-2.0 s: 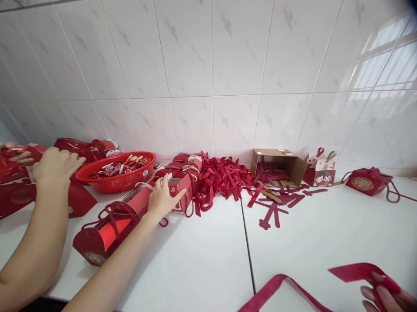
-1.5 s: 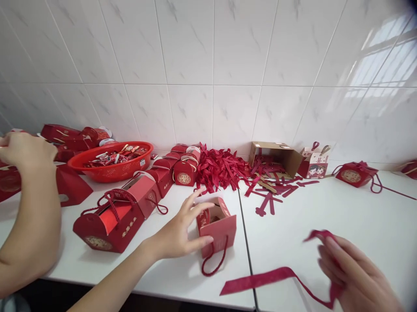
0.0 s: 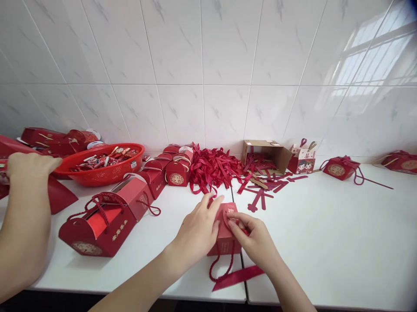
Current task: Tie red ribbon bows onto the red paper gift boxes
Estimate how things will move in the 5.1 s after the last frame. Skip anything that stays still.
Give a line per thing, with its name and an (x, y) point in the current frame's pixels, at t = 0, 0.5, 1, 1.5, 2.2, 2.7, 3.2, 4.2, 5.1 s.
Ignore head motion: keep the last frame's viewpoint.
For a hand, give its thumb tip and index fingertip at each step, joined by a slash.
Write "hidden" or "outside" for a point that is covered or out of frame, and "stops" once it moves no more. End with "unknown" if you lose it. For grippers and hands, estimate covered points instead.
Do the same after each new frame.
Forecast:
small red gift box with cord handles: (225, 230) (221, 230) (217, 229) (217, 229) (215, 219) (217, 218) (218, 217) (221, 217) (216, 233)
red satin ribbon: (251, 272) (267, 264) (263, 265) (243, 277) (243, 255) (245, 253) (244, 251) (240, 247) (216, 217)
left hand: (214, 218)/(224, 202) (215, 232)/(218, 213) (214, 224)/(216, 226) (243, 269)/(248, 281) (233, 232)/(225, 201) (238, 232)/(239, 205) (237, 233)/(227, 196) (238, 225)/(231, 191) (206, 211)/(197, 189)
right hand: (229, 220)/(224, 218) (258, 216)/(250, 209) (263, 243)/(252, 218) (247, 265)/(239, 240) (244, 216)/(246, 228) (244, 215)/(249, 227) (239, 213)/(243, 222) (235, 200)/(229, 191) (217, 197)/(218, 203)

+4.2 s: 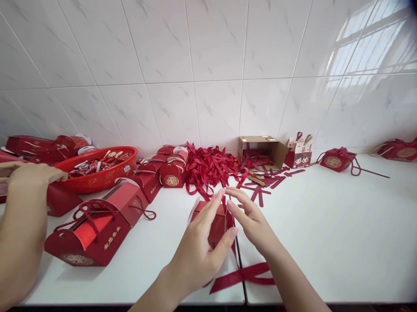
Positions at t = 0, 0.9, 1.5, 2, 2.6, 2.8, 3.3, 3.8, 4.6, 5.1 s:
small red gift box with cord handles: (212, 222) (210, 237) (210, 239) (211, 233) (212, 233) (212, 235) (211, 233) (216, 236) stops
red satin ribbon: (235, 251) (210, 220) (205, 220) (232, 218) (223, 210) (217, 214) (218, 222) (221, 222) (217, 223) (218, 224)
left hand: (232, 228)/(224, 192) (200, 214)/(191, 191) (190, 213)/(189, 202) (170, 225)/(165, 232) (201, 207)/(197, 215) (208, 213)/(200, 216) (202, 218)/(193, 232) (196, 222)/(183, 238) (183, 225)/(170, 239) (171, 229)/(157, 240)
right hand: (228, 202)/(222, 193) (210, 199)/(212, 205) (203, 213)/(204, 217) (234, 202)/(234, 198) (230, 209)/(238, 227) (221, 211)/(234, 225) (233, 217)/(246, 231) (243, 213)/(260, 225) (248, 221)/(266, 234) (260, 223)/(279, 236)

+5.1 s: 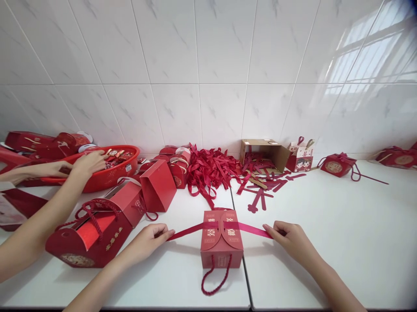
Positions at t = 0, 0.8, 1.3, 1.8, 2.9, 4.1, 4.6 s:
left hand: (174, 229)/(160, 241) (165, 220)/(154, 231) (172, 227)/(167, 230) (177, 233)/(175, 234) (186, 231)/(184, 231) (195, 231)/(191, 220) (184, 228)/(184, 224)
right hand: (264, 225)/(283, 239) (268, 217)/(288, 229) (262, 235)/(260, 229) (260, 240)/(240, 222) (269, 242)/(241, 218) (260, 238)/(253, 229) (271, 225)/(269, 224)

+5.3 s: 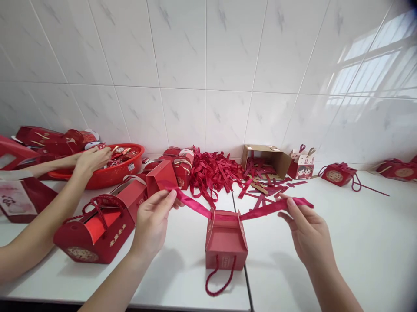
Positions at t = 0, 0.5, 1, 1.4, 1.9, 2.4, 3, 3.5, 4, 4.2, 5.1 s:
left hand: (176, 193)/(175, 192) (210, 162)/(210, 162) (213, 157)/(212, 156) (226, 167)/(224, 171) (228, 185)/(225, 172) (225, 188)/(223, 194) (218, 167)/(218, 169) (201, 155)/(200, 154) (206, 159)/(203, 156) (205, 158)/(204, 158) (229, 190)/(228, 181)
right hand: (288, 201)/(282, 199) (261, 160)/(252, 161) (257, 158)/(247, 156) (247, 159)/(241, 164) (237, 179)/(228, 182) (240, 188)/(228, 189) (244, 180)/(244, 158) (268, 163)/(269, 161) (270, 156)/(270, 155) (271, 154)/(269, 154) (239, 189)/(228, 193)

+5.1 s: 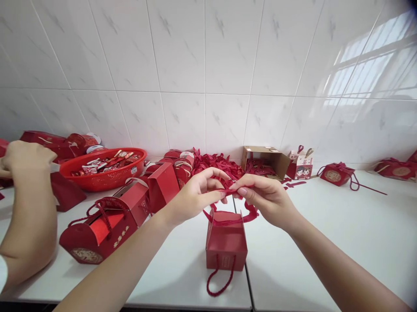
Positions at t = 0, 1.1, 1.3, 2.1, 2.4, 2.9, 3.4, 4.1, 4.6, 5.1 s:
small red gift box with cord handles: (226, 243) (226, 243) (226, 243) (226, 238) (227, 238) (231, 241) (229, 251) (226, 247) stops
left hand: (229, 191)/(228, 182) (176, 227)/(180, 228) (204, 218)/(204, 215) (217, 223)/(209, 220) (206, 214)/(202, 218) (221, 219)/(224, 231) (221, 229)/(237, 229) (207, 227)/(209, 232) (215, 220)/(215, 232) (209, 218)/(205, 224)
right hand: (239, 189)/(228, 193) (293, 234)/(289, 225) (261, 223)/(253, 215) (241, 225)/(236, 218) (251, 228)/(264, 239) (245, 219)/(244, 231) (234, 235)/(234, 240) (248, 235)/(251, 237) (250, 236)/(254, 245) (253, 242)/(257, 251)

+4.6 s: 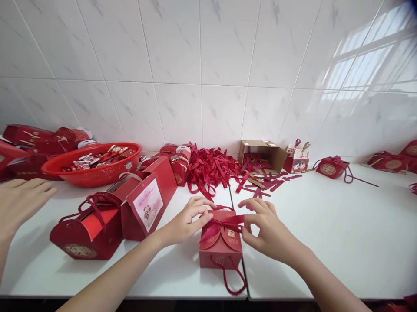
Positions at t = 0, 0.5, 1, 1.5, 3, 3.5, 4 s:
small red gift box with cord handles: (220, 240) (220, 240) (220, 240) (219, 241) (257, 258) (316, 175) (316, 175)
red satin ribbon: (221, 223) (219, 223) (219, 222) (211, 222) (256, 244) (324, 164) (324, 164)
red satin ribbon: hidden hidden (208, 196) (208, 196) (208, 196) (208, 196) (216, 204)
left hand: (211, 214)/(211, 226) (205, 213)/(200, 219) (197, 220)/(191, 225) (207, 234)/(203, 243) (178, 243)/(191, 248) (201, 242)/(199, 252) (216, 222)/(226, 208)
right hand: (246, 229)/(250, 237) (248, 235)/(252, 243) (249, 210)/(252, 213) (215, 223)/(216, 226) (271, 295)/(264, 230) (314, 244)/(323, 237) (317, 247)/(327, 240)

